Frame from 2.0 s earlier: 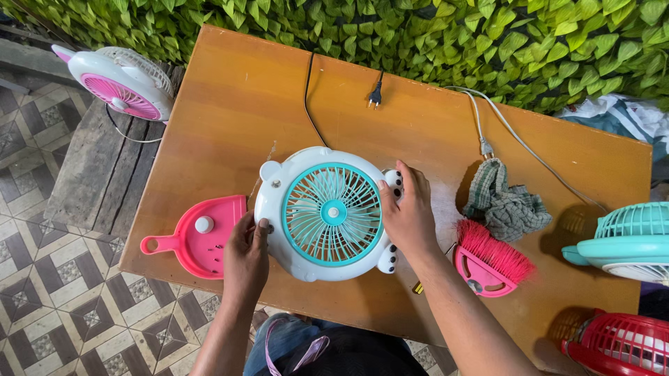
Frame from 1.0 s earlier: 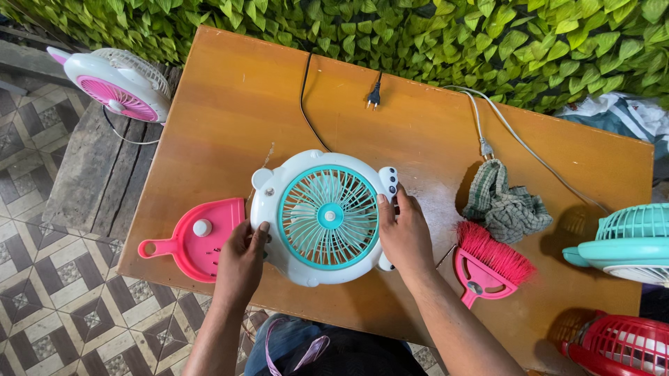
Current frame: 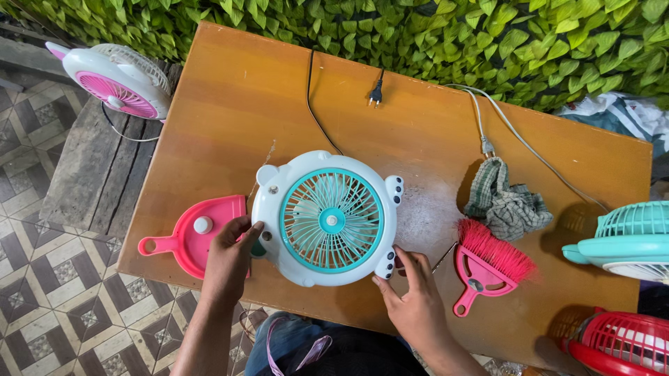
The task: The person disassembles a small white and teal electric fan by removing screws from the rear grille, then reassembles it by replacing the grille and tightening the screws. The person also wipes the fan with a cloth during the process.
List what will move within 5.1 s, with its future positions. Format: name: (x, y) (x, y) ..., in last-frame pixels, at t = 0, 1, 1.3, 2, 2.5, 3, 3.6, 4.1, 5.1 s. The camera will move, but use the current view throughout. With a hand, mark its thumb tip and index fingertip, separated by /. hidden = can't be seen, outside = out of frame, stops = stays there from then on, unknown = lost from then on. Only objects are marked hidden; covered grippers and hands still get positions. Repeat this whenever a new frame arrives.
white and teal electric fan: (329, 219) (327, 215) (325, 214) (327, 214) (327, 216) (328, 220) (345, 196) (340, 222) (345, 226)
left hand: (259, 224)/(262, 220) (269, 213)/(272, 211) (267, 214)/(270, 213) (271, 216)/(272, 218) (270, 219)/(272, 217) (271, 227)/(274, 213) (281, 226)/(275, 192) (287, 247)/(284, 217) (294, 238)/(291, 221)
right hand: (375, 280)/(394, 245) (389, 257)/(383, 247) (393, 227)/(383, 225) (394, 182)/(387, 183) (383, 207)/(378, 195) (385, 221)/(384, 208) (412, 223)/(420, 201) (397, 245)/(403, 226) (412, 241)/(407, 232)

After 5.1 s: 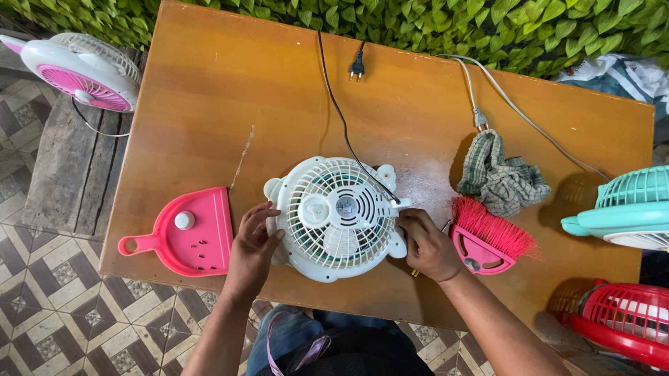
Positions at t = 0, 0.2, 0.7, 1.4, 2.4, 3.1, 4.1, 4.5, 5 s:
left hand: (282, 233)/(279, 216) (284, 231)/(278, 210) (285, 224)/(270, 201) (240, 279)/(238, 270) (206, 256)/(204, 251) (317, 317)/(322, 321) (279, 247)/(276, 245) (285, 242)/(287, 248) (289, 243)/(291, 248)
right hand: (406, 230)/(400, 221) (399, 231)/(402, 217) (398, 217)/(400, 208) (368, 289)/(371, 285) (369, 290)/(374, 290) (341, 328)/(344, 322) (398, 248)/(400, 245) (396, 245)/(402, 242) (396, 233)/(400, 232)

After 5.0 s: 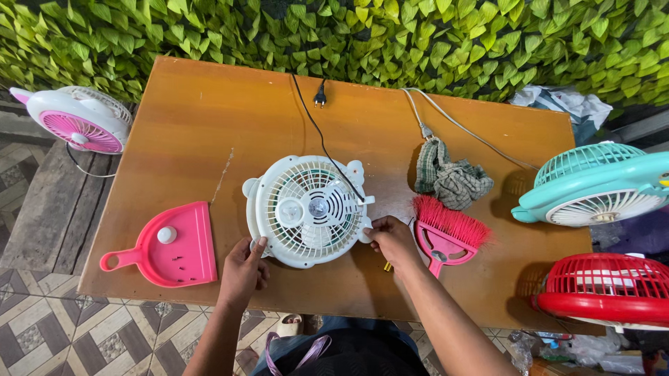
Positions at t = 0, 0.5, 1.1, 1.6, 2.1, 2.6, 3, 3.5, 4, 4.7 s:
yellow and black screwdriver: (389, 265) (389, 265) (388, 257) (407, 226) (392, 229) (380, 222) (369, 224) (355, 226) (362, 226) (361, 226)
right hand: (366, 230)/(371, 230) (376, 227)/(375, 226) (393, 269)/(388, 251) (403, 233)/(412, 224) (390, 235)/(397, 224) (379, 224)/(387, 219) (364, 216)/(379, 216) (367, 218)/(371, 214) (376, 225)/(386, 229) (374, 218)/(378, 213)

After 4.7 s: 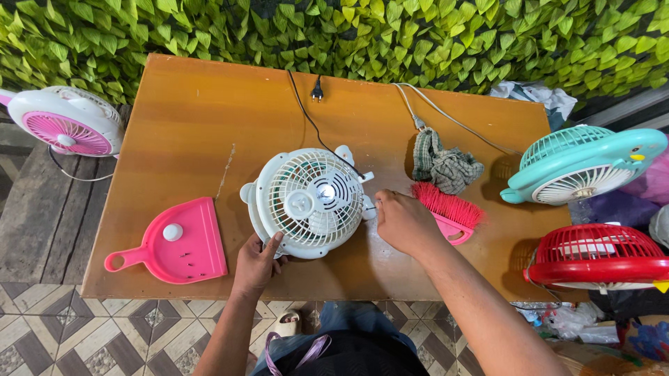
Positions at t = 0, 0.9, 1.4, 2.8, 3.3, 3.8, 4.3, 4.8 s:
yellow and black screwdriver: (372, 209) (412, 242) (404, 251) (346, 264) (342, 254) (359, 249) (388, 251) (373, 254)
left hand: (281, 233)/(283, 238) (188, 262)/(186, 249) (192, 264)/(185, 261) (273, 244)/(266, 244) (292, 250)/(295, 259) stops
right hand: (380, 204)/(382, 200) (428, 243)/(420, 243) (417, 251)/(409, 251) (336, 259)/(339, 252) (334, 254)/(338, 252) (335, 251)/(339, 250) (381, 248)/(382, 245) (364, 252)/(367, 249)

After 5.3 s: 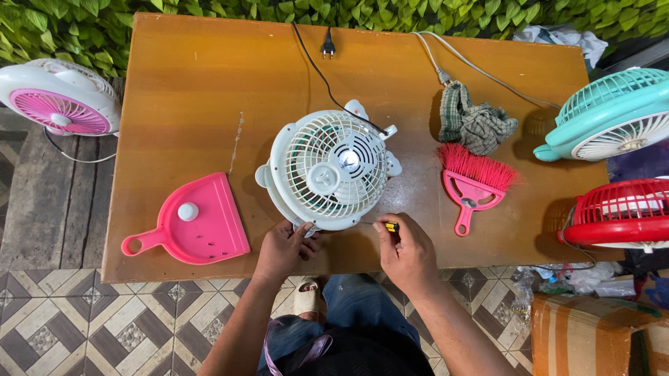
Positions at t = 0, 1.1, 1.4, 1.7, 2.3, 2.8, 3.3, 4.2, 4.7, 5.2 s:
yellow and black screwdriver: (385, 226) (364, 221) (360, 218) hidden hidden hidden (388, 226) (401, 215) (402, 219) (419, 230)
left hand: (311, 223)/(313, 233) (311, 224)/(312, 233) (311, 223)/(313, 231) (311, 224)/(313, 231) (312, 225)/(314, 232) (311, 224)/(312, 232) (311, 226)/(310, 237) (240, 254)/(241, 250) (190, 244)/(186, 236) (230, 245)/(231, 243)
right hand: (376, 225)/(380, 221) (370, 223)/(375, 205) (365, 223)/(373, 207) (365, 226)/(373, 220) (364, 214)/(381, 218) (357, 233)/(362, 211) (386, 218)/(390, 210) (399, 222)/(405, 214) (400, 222)/(405, 215) (408, 228)/(413, 222)

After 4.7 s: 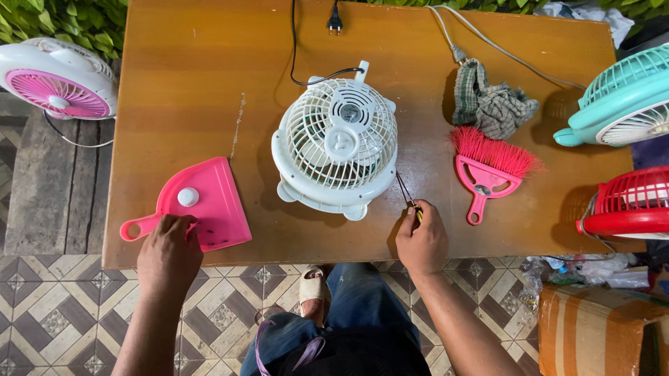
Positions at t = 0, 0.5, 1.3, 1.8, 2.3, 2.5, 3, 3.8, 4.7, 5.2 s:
yellow and black screwdriver: (414, 206) (431, 218) (374, 254) (383, 204) (385, 203) (386, 205) (386, 205) (424, 236) (374, 200) hidden
left hand: (195, 229)/(192, 222) (235, 231)/(236, 229) (336, 244)/(342, 251) (305, 201)/(311, 212) (309, 205)/(308, 206) stops
right hand: (411, 209)/(416, 202) (420, 215)/(425, 209) (359, 251)/(360, 243) (366, 201)/(363, 200) (368, 203)/(366, 201) (370, 203)/(368, 202) (370, 204)/(371, 203) (416, 236)/(422, 226) (385, 203)/(398, 190) (381, 196)/(382, 170)

